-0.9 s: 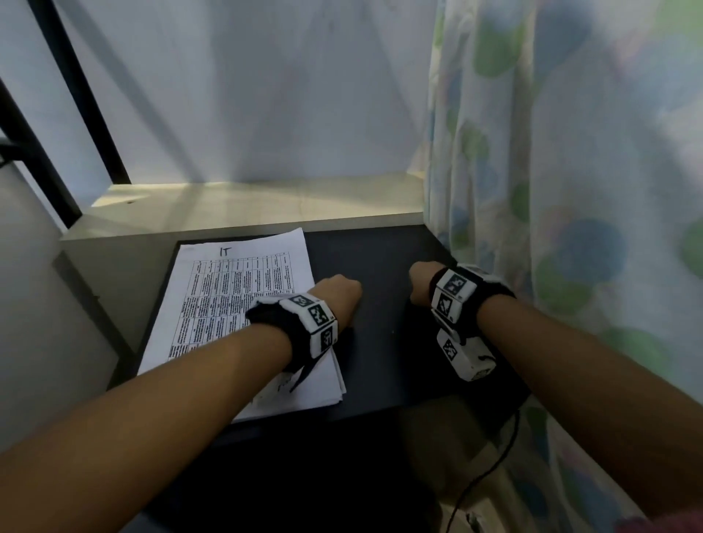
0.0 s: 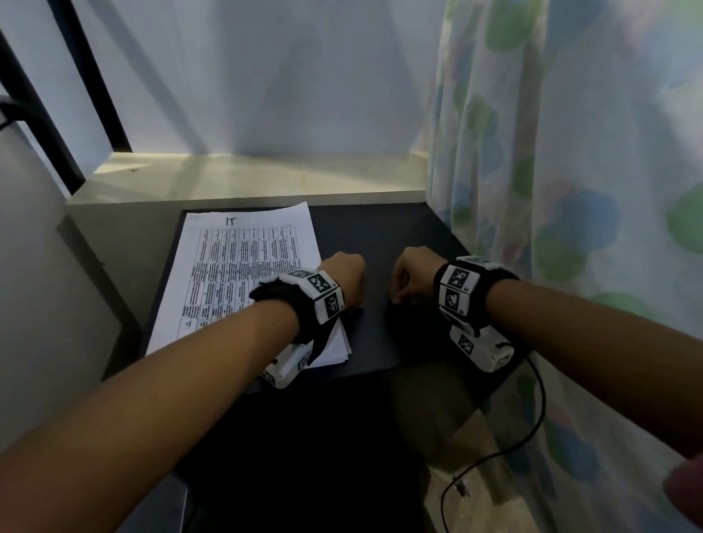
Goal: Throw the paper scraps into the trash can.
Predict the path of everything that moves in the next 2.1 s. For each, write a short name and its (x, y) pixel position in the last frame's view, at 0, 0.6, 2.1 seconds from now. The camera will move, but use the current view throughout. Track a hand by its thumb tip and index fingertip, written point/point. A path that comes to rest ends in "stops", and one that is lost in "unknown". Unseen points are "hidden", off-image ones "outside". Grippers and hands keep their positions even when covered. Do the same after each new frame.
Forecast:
left hand: (360, 295)/(356, 289) (304, 283)/(297, 278) (86, 506)/(84, 496)
right hand: (393, 301)/(395, 294) (417, 268)/(416, 281) (116, 486)/(135, 459)

